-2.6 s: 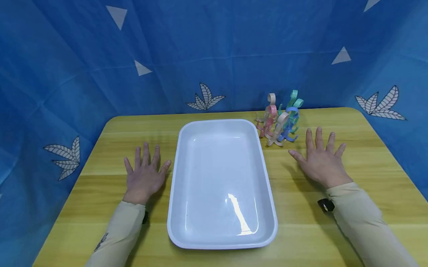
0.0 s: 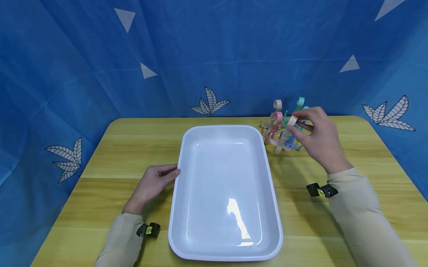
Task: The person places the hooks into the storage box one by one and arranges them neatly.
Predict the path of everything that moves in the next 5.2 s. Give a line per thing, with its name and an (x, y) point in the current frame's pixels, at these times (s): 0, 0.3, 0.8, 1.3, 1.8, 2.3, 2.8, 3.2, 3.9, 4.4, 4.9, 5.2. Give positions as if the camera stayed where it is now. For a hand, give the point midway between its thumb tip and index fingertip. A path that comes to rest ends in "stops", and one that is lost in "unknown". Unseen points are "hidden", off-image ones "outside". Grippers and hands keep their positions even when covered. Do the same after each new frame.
beige plastic hook: (286, 133) (286, 132) (265, 132) (240, 135) (227, 137) (221, 137) (210, 140) stops
right hand: (290, 122) (291, 120) (269, 120) (240, 123) (227, 125) (218, 124) (208, 129) (204, 132) (210, 129) (237, 127) (266, 123) (289, 120)

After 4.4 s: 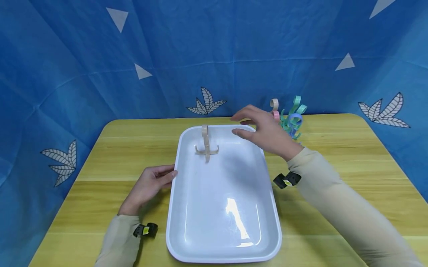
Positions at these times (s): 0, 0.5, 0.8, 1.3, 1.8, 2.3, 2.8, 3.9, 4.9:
blue plastic hook: (293, 129) (293, 129) (293, 129) (293, 129) (293, 129) (290, 131) (292, 132) (294, 132) (277, 132)
right hand: (233, 127) (262, 122) (286, 119) (303, 110) (299, 116) (297, 118) (300, 117) (304, 114) (280, 111)

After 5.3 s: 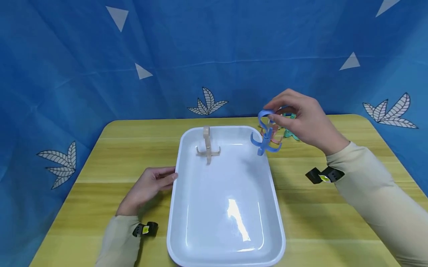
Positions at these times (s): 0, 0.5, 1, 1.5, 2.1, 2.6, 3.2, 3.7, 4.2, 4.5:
blue plastic hook: (267, 133) (256, 135) (246, 139) (242, 142) stops
right hand: (266, 114) (254, 117) (246, 123) (242, 128) (243, 131) (253, 127) (282, 119) (301, 110) (306, 106) (305, 108)

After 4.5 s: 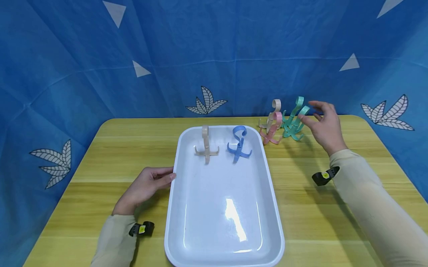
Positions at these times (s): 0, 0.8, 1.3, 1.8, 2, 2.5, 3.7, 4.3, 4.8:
green plastic hook: (298, 122) (297, 122) (298, 122) (305, 123) (304, 124) (293, 128) (246, 147) (225, 157) (212, 166)
right hand: (305, 108) (304, 110) (306, 109) (312, 108) (309, 109) (299, 115) (249, 137) (225, 147) (210, 154)

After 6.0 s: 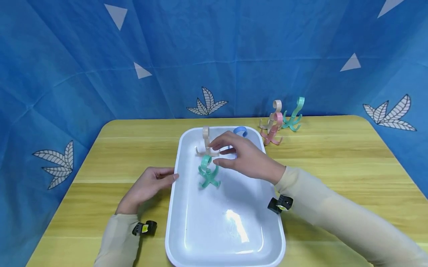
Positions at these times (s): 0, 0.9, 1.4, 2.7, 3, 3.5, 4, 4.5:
green plastic hook: (296, 113) (296, 113) (296, 113) (296, 113) (296, 111) (295, 110) (298, 109) (306, 109)
right hand: (214, 154) (258, 133) (283, 117) (301, 95) (301, 97) (298, 99) (299, 99) (307, 97)

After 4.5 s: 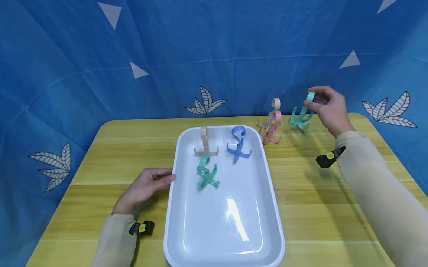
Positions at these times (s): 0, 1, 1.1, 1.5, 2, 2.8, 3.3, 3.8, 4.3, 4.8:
green plastic hook: (304, 110) (312, 126) (311, 129) (310, 136) (307, 143) (298, 150) (293, 154) (263, 159) (253, 164) (248, 166)
right hand: (306, 95) (315, 111) (315, 114) (315, 121) (311, 128) (303, 137) (288, 142) (257, 150) (246, 155) (243, 158)

